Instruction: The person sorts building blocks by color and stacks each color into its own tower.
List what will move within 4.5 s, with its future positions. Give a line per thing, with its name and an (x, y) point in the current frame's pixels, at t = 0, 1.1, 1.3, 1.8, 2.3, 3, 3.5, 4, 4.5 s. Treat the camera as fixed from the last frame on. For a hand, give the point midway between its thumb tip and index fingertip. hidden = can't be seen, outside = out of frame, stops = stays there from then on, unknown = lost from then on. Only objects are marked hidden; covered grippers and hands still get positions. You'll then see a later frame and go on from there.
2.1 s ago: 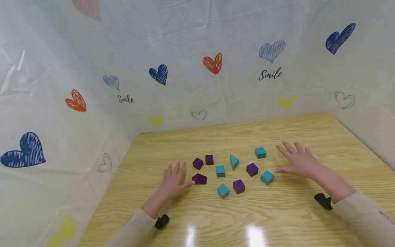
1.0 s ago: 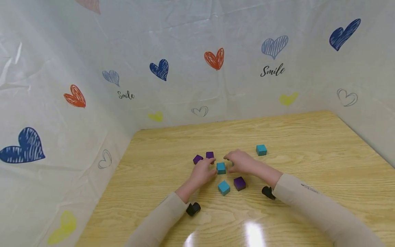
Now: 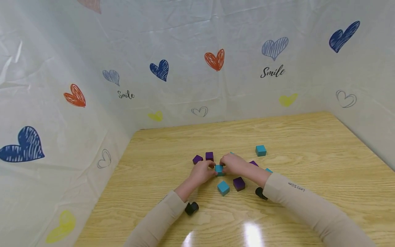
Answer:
teal cube block: (223, 188) (223, 188) (223, 188) (223, 188) (223, 189) (224, 184) (227, 175) (229, 171) (228, 170)
right hand: (221, 171) (220, 172) (220, 170) (220, 183) (222, 190) (223, 185) (227, 175) (229, 173) (230, 173)

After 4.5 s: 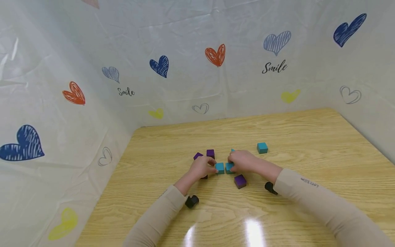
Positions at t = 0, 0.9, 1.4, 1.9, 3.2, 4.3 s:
right hand: (231, 170) (228, 170) (227, 170) (227, 170) (267, 170) (269, 174)

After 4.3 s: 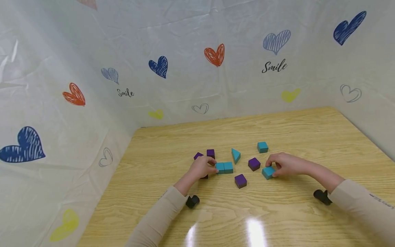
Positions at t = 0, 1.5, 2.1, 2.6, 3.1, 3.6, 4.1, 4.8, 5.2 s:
teal cube block: (268, 172) (240, 158) (230, 160) (228, 163) stops
right hand: (269, 174) (240, 158) (229, 162) stops

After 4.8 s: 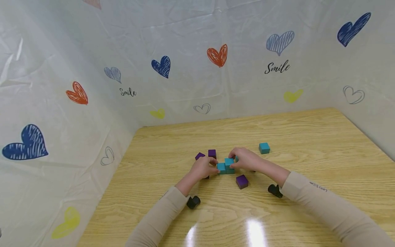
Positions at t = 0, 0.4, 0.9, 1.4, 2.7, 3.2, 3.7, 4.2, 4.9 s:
teal cube block: (230, 163) (230, 163) (229, 163) (230, 163) (222, 163) stops
right hand: (229, 164) (229, 164) (228, 164) (228, 165) (221, 166) (219, 166) (220, 166) (244, 144) (266, 148)

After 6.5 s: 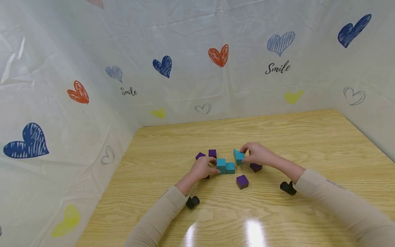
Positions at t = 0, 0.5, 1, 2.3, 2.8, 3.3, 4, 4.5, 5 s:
teal cube block: (240, 158) (232, 163) stops
teal triangular block: (236, 153) (236, 153) (236, 153) (236, 153) (237, 156) (236, 158) (236, 156) (229, 150) (225, 158)
right hand: (241, 158) (232, 164) (230, 164) (235, 150) (240, 157) (235, 158) (235, 157) (228, 152) (224, 159)

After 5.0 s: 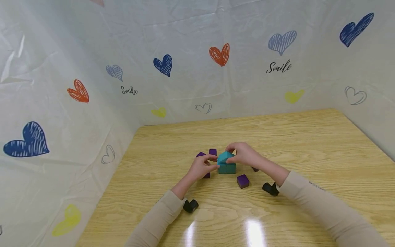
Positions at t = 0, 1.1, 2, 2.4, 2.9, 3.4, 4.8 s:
left hand: (217, 164) (218, 163) (218, 164) (218, 163) (213, 170) (230, 182) (241, 184)
right hand: (224, 159) (228, 162) (231, 164) (232, 162) (248, 161) (246, 177) (246, 184)

